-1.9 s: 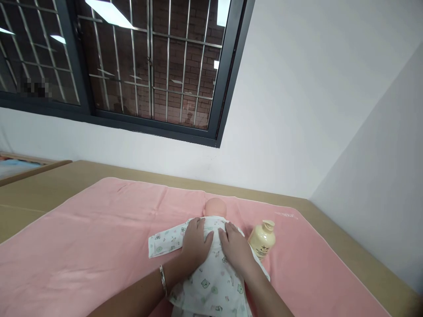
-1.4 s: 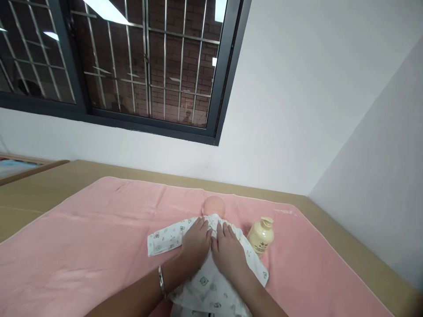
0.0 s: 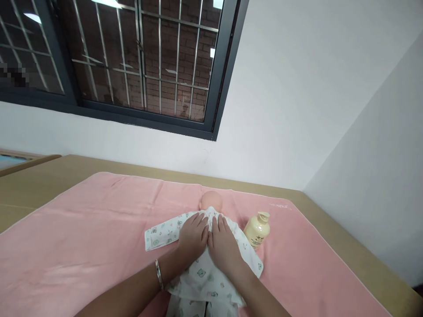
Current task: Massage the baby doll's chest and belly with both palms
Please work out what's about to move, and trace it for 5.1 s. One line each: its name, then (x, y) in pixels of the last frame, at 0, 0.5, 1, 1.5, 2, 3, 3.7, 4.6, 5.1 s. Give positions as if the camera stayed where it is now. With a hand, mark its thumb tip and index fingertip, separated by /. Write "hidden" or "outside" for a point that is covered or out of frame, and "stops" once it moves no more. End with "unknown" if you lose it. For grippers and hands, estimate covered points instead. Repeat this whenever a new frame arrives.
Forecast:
left hand: (206, 226)/(210, 218) (206, 223)/(209, 214) (205, 224)/(207, 213) (207, 223)/(205, 210) (204, 221)/(201, 211) (206, 229)/(210, 219) (207, 221)/(205, 210) (206, 221)/(205, 210) (198, 223)/(201, 212)
right hand: (212, 229)/(213, 215) (210, 234)/(211, 217) (208, 236)/(208, 218) (214, 224)/(215, 211) (213, 224)/(217, 211) (212, 235)/(211, 219) (216, 221)/(216, 210) (214, 222)/(214, 210) (210, 227)/(209, 210)

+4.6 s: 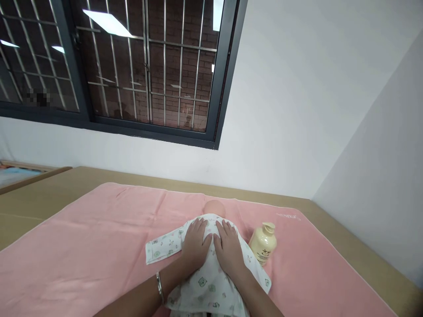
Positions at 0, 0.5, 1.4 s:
right hand: (216, 235)/(217, 222) (212, 240)/(211, 222) (211, 238)/(208, 224)

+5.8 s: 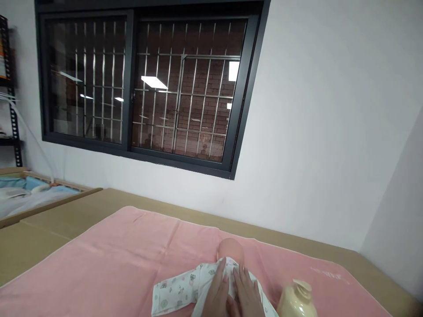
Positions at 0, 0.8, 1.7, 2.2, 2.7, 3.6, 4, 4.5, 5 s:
left hand: (228, 281)/(225, 260) (222, 277)/(220, 265) (224, 278)/(228, 273) (224, 280)/(228, 276) (222, 279)/(228, 278) (219, 280)/(216, 265) (221, 283)/(224, 274) (222, 282)/(227, 277) (223, 285)/(230, 278)
right hand: (228, 293)/(229, 269) (232, 295)/(239, 280) (233, 292)/(236, 275) (232, 296)/(236, 277) (225, 298)/(223, 277) (231, 290)/(239, 273) (233, 295)/(230, 276) (233, 298)/(230, 278) (233, 294)/(230, 273)

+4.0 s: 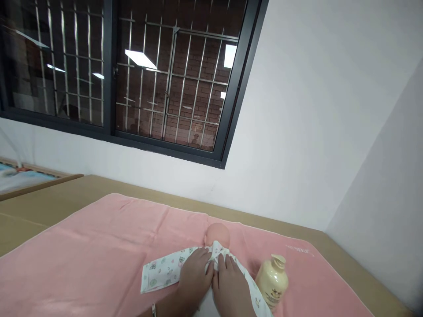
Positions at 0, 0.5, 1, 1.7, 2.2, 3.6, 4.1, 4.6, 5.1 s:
right hand: (219, 269)/(217, 254) (218, 271)/(217, 255) (218, 268)/(217, 251) (219, 268)/(218, 255) (219, 267)/(224, 251) (220, 269)/(220, 253) (221, 272)/(219, 255) (220, 268)/(218, 253) (221, 265)/(223, 248)

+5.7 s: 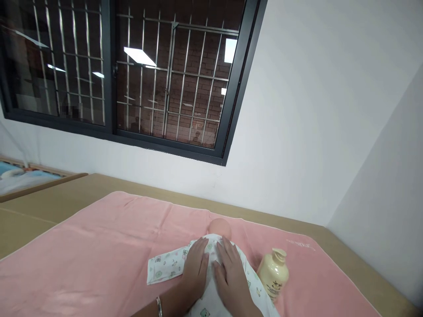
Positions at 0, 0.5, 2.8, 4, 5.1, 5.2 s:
left hand: (204, 254)/(206, 240) (204, 253)/(206, 240) (217, 239)/(240, 239) (219, 260)/(220, 244) (204, 238)/(209, 235) (203, 237)/(209, 235)
right hand: (216, 261)/(215, 241) (216, 265)/(213, 244) (216, 291)/(232, 250) (213, 272)/(208, 246) (213, 260)/(213, 240) (211, 275)/(207, 252)

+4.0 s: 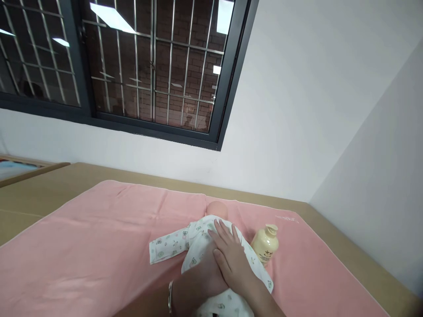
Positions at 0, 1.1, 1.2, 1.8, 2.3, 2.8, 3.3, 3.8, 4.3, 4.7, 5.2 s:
left hand: (219, 239)/(218, 225) (203, 220)/(207, 218) (202, 220)/(207, 218) (201, 222)/(207, 219) (200, 222)/(206, 219) (200, 221)/(205, 219) (204, 224)/(207, 220) (209, 230)/(210, 222) (213, 231)/(216, 231) (214, 230)/(218, 231) (212, 230)/(216, 227)
right hand: (214, 249)/(208, 228) (212, 239)/(211, 222) (211, 251)/(206, 232) (216, 267)/(211, 244) (206, 262)/(201, 239) (203, 247)/(203, 227) (209, 237)/(209, 222) (220, 233)/(221, 227) (218, 235)/(220, 229) (219, 231)/(220, 230) (220, 231)/(219, 233)

